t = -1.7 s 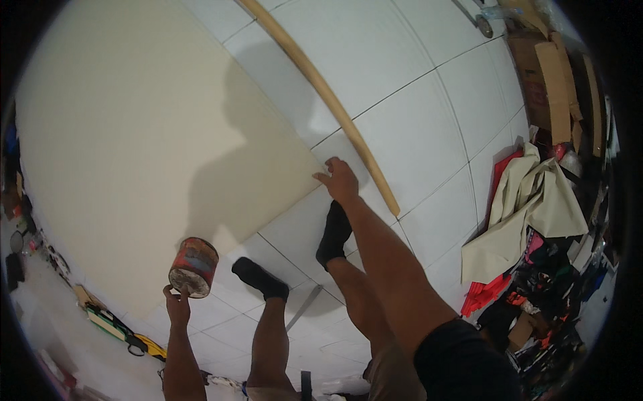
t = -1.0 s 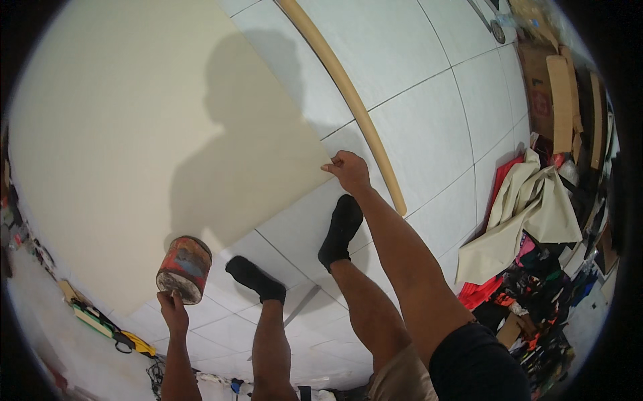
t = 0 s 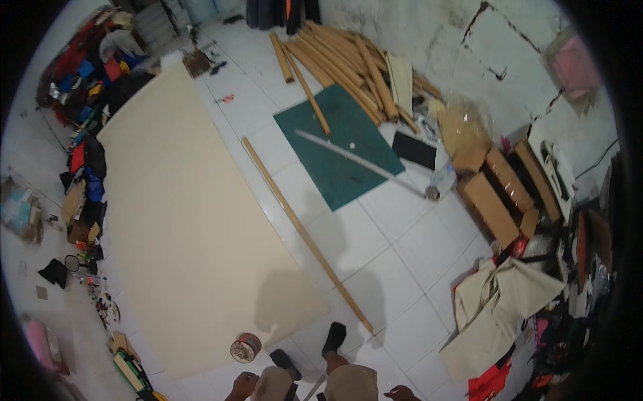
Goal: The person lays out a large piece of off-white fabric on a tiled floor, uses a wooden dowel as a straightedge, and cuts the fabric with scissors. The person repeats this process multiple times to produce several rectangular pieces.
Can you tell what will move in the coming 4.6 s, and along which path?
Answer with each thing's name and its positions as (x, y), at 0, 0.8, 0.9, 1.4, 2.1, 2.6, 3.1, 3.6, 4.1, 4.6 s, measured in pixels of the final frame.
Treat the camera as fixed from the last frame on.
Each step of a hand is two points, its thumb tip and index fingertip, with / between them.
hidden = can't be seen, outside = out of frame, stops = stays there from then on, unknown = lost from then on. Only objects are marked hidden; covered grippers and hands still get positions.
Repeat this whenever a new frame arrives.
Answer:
large off-white fabric: (181, 211) (181, 211) (181, 211) (181, 211) (181, 211) (181, 211) (181, 211) (167, 121) (170, 121) (179, 130)
left hand: (257, 377)/(253, 377) (275, 245)/(272, 252) (284, 179)/(282, 186) (268, 175)/(266, 187) (210, 95)/(212, 103) (233, 84)/(235, 87) (216, 110)/(215, 114) (214, 120)/(210, 124) (213, 117)/(209, 119) (215, 144)/(211, 149)
right hand: (383, 391)/(390, 389) (434, 266)/(434, 265) (440, 259)/(440, 260) (409, 126)/(414, 130) (260, 69)/(261, 70) (224, 55)/(227, 56) (200, 109)/(204, 109) (195, 110)/(197, 110) (184, 115)/(186, 116) (187, 114)/(187, 116)

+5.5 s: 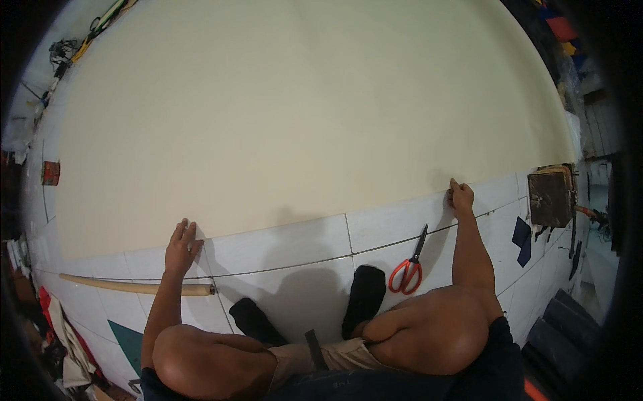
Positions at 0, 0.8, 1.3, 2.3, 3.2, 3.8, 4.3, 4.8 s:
large off-white fabric: (291, 105) (143, 110) stops
long wooden dowel: (123, 286) (123, 286) (123, 286) (80, 220) (153, 94) (334, 64) (176, 126) (144, 254)
left hand: (198, 242)/(193, 223) (202, 244)/(196, 226) (209, 238)/(202, 220) (174, 212)/(174, 211) unknown
right hand: (453, 179)/(454, 189) (436, 174)/(446, 173) (346, 215)/(334, 200) (209, 228)/(195, 204) (248, 127)/(243, 108) (388, 152)/(398, 136) (286, 182)/(281, 157) (246, 243)/(227, 232)

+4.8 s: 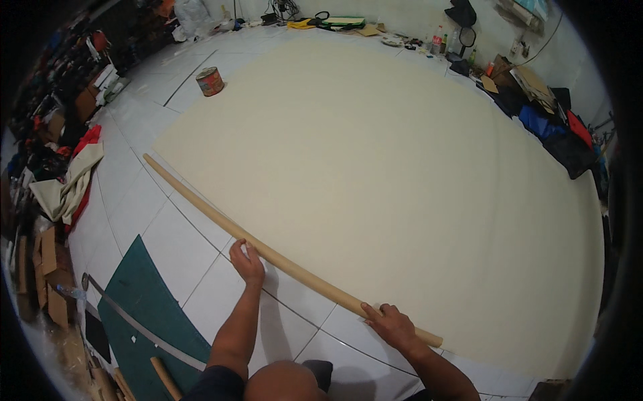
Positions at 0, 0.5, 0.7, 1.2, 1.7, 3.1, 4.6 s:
long wooden dowel: (276, 259) (377, 166) (393, 141) (332, 128) (352, 133) (360, 207) (197, 271)
left hand: (250, 244)/(246, 240) (300, 216)/(278, 202) (301, 219)/(280, 204) (303, 222)/(281, 208) (303, 227)/(282, 210) (307, 251)/(286, 232) (413, 333)/(430, 312)
right hand: (372, 325)/(366, 308) (430, 245)/(433, 228) (416, 190)/(423, 176) (332, 141)/(340, 130) (351, 153)/(358, 141) (405, 296)/(411, 277) outside

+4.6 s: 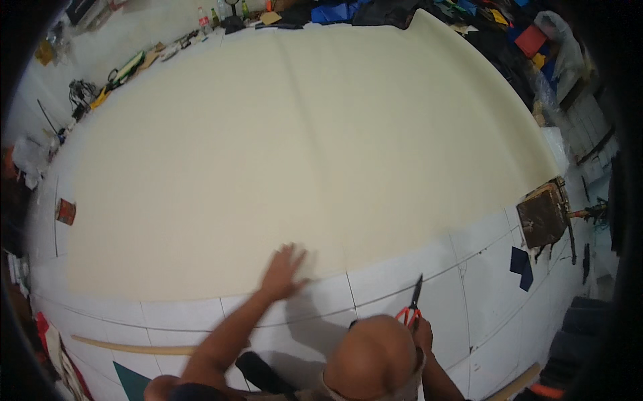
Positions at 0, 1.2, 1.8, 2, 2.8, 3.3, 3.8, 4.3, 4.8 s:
red-handled scissors: (413, 306) (356, 298) (352, 297) (352, 297) (346, 261) (337, 236) (336, 222) (322, 179) (311, 142)
left hand: (306, 281)/(304, 254) (341, 276)/(341, 271) (341, 275)/(341, 273) (340, 276)/(340, 274) (339, 292)/(337, 276) (339, 294)/(337, 274) (345, 291)/(344, 270) (347, 295)/(346, 273) (347, 298)/(348, 273)
right hand: (404, 330)/(417, 321) (353, 304)/(350, 309) (347, 303)/(348, 309) (348, 303)/(347, 306) (340, 264)/(342, 277) (334, 237)/(339, 258) (330, 223)/(339, 239) (316, 179)/(327, 198) (304, 136)/(313, 160)

